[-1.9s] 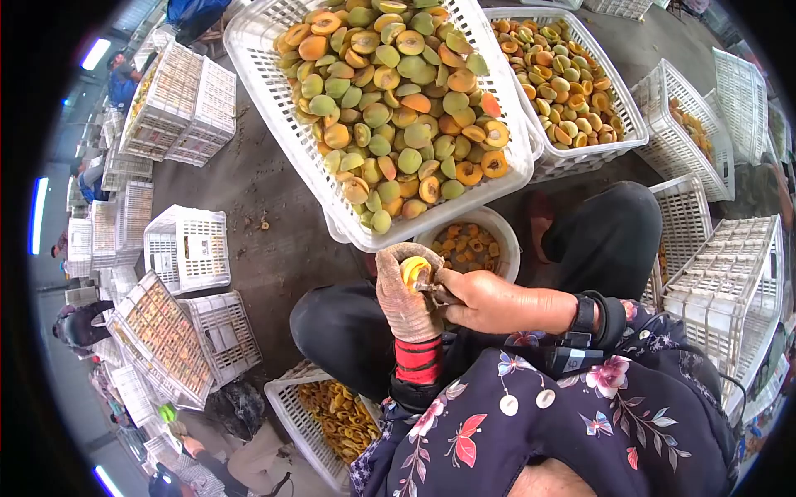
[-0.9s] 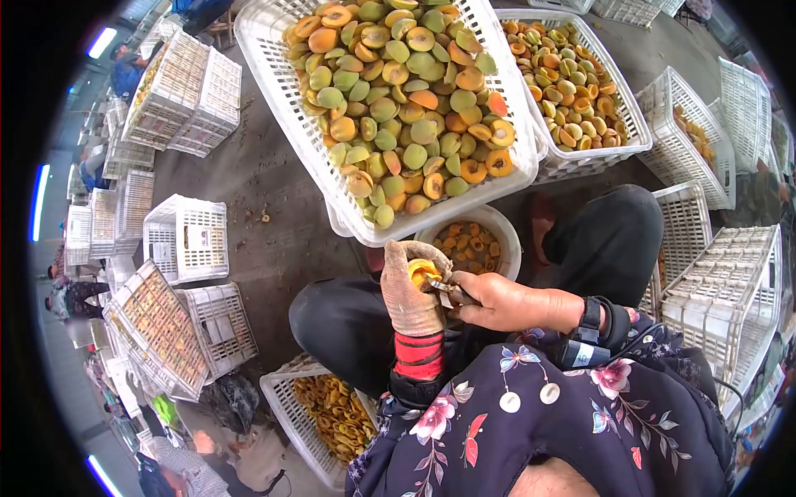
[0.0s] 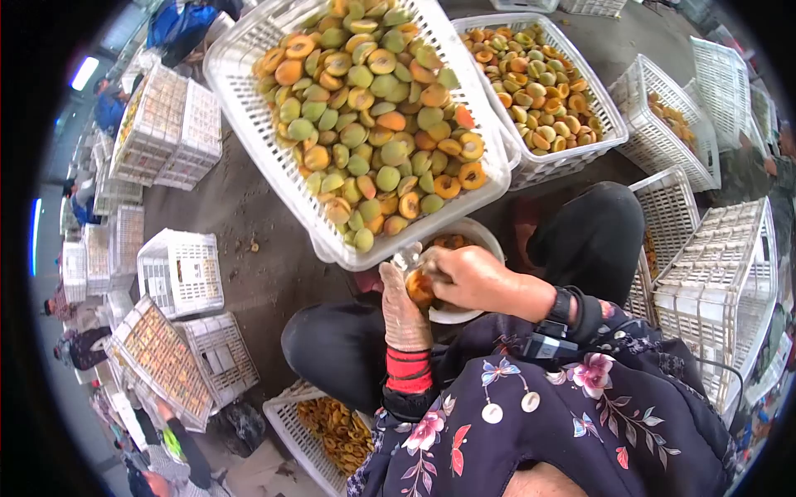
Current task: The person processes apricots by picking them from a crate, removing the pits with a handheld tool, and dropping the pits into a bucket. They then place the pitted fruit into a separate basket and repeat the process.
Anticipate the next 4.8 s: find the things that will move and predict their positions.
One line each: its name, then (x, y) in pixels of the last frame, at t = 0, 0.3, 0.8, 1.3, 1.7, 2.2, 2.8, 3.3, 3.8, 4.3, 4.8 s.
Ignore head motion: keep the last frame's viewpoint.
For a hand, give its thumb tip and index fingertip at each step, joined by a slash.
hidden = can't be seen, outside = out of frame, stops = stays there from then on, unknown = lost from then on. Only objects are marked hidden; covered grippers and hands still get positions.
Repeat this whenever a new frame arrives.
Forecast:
metal pitting tool: (420, 262) (462, 228) (571, 115) (461, 164) (456, 168) (444, 196) (441, 278) (432, 296) (429, 298) (435, 307) (430, 303)
orange apricot half: (419, 287) (454, 253) (547, 122) hidden hidden hidden hidden hidden hidden hidden hidden
yellow-orange apricot half: (473, 175) (473, 175) (473, 175) (463, 186) (455, 196) (443, 210) (411, 276) (408, 287) (410, 285) (413, 299) (408, 289)
left hand: (403, 268)/(405, 246) (398, 257)/(429, 243) (394, 258)/(414, 253) (405, 256)/(419, 252) (411, 254)/(428, 250) (414, 245)/(424, 239) (379, 265)/(402, 251) (375, 264)/(404, 268) (386, 258)/(409, 269) (395, 264)/(416, 282) (377, 259)/(406, 270)
right hand: (431, 283)/(435, 265) (455, 251)/(459, 259) (547, 123)/(556, 128) (476, 179)/(480, 174) (473, 182)/(471, 167) (462, 208)/(453, 193) (452, 293)/(463, 277) (437, 315)/(444, 297) (436, 323)/(440, 305) (444, 332)/(448, 331) (445, 326)/(444, 307)

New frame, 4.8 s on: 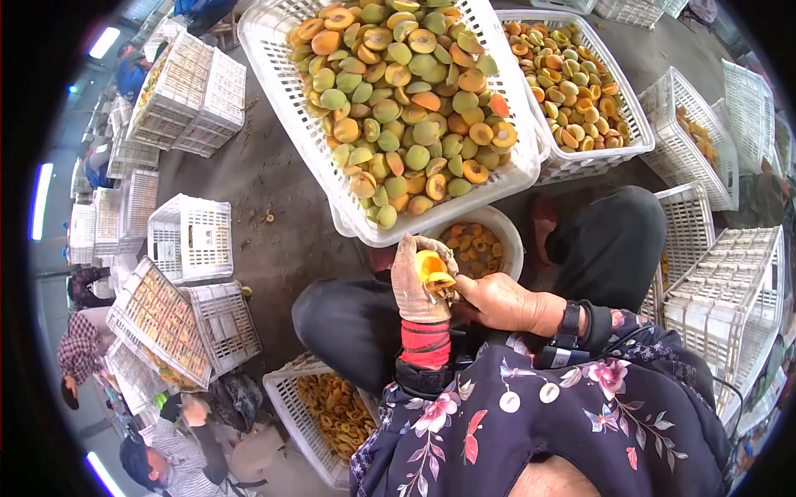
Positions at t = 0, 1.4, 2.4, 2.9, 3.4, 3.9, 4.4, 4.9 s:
metal pitting tool: (450, 286) (429, 192) (445, 264) (454, 270) (449, 287) (457, 293) (454, 253) (478, 136)
yellow apricot half: (437, 186) (414, 206) (419, 259) (427, 263) (432, 267) (435, 275) (429, 268) hidden
left hand: (403, 235)/(431, 249) (429, 247)/(433, 233) (382, 246)/(421, 236) (398, 242)/(432, 240) (412, 237)/(438, 255) (420, 236)/(445, 259) (390, 241)/(422, 229) (425, 231)/(445, 229)
right hand: (463, 311)/(464, 291) (446, 197)/(440, 187) (462, 280)/(471, 268) (459, 294)/(468, 280) (459, 311)/(461, 302) (464, 319)/(473, 319) (466, 277)/(469, 258) (497, 159)/(507, 152)

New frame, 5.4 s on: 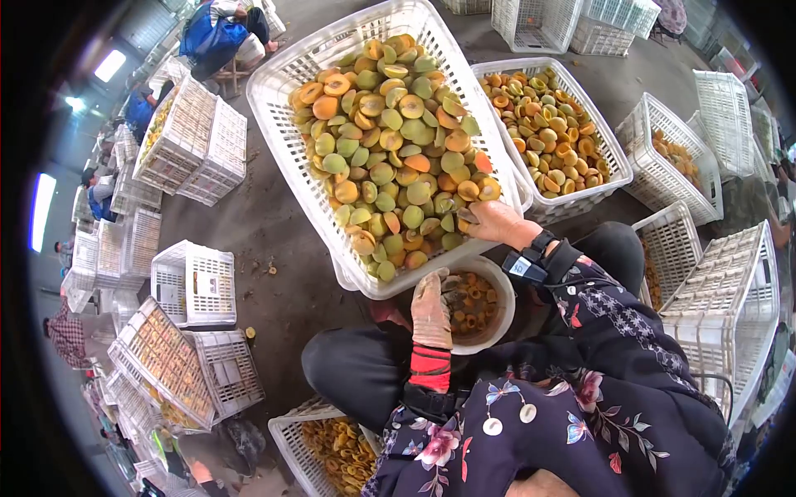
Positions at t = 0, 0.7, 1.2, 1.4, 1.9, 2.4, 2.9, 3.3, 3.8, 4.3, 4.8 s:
metal pitting tool: (465, 215) (459, 243) (455, 302) (454, 305) (446, 321) (452, 335) (450, 316) (530, 189) (456, 216) (445, 309) (443, 329)
orange apricot half: (460, 240) (453, 262) (435, 294) (433, 299) (431, 306) (432, 326) (412, 316) (503, 196) hidden hidden hidden
green apricot half: hidden hidden hidden hidden hidden hidden hidden hidden hidden (422, 305) (423, 328)
left hand: (430, 277)/(444, 272) (438, 269)/(445, 260) (416, 283)/(430, 278) (408, 290)/(425, 284) (403, 293)/(418, 293) (409, 291)/(433, 312) (380, 293)/(406, 285) (415, 284)/(436, 280) (420, 286)/(432, 278) (388, 291)/(418, 275) (383, 300)/(421, 280)
right hand: (469, 229)/(477, 223) (459, 261)/(465, 250) (468, 317)/(479, 303) (468, 326)/(476, 311) (451, 337)/(452, 323) (459, 350)/(466, 359) (478, 328)/(474, 313) (507, 208)/(518, 195) (450, 227)/(463, 222) (454, 331)/(465, 313) (455, 348)/(467, 330)

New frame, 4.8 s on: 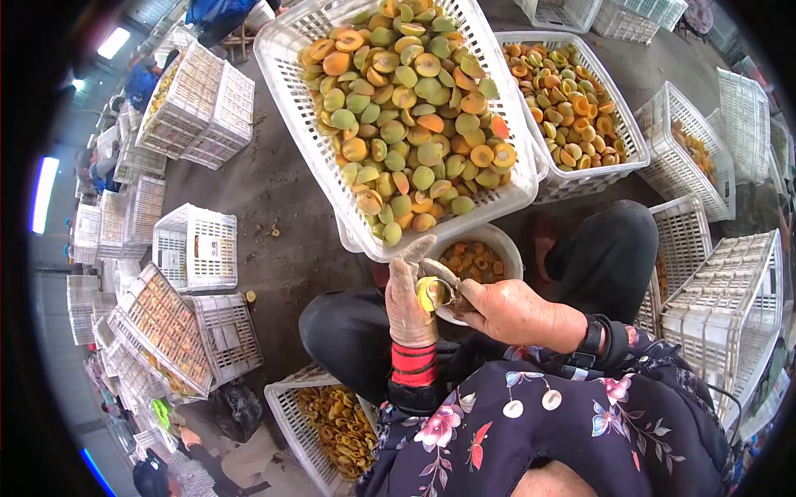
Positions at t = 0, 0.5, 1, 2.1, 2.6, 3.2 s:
green apricot half: (429, 293) (428, 295) (436, 277) (433, 296) (429, 294) (424, 295)
left hand: (387, 260)/(429, 242) (394, 280)/(425, 245) (404, 268)/(426, 259) (402, 262)/(432, 260) (412, 255)/(433, 257) (401, 255)/(427, 263)
right hand: (462, 317)/(476, 298) (456, 328)/(454, 298) (460, 311)/(477, 293) (458, 328)/(461, 311) (452, 330)/(457, 321) (446, 331)/(449, 315)

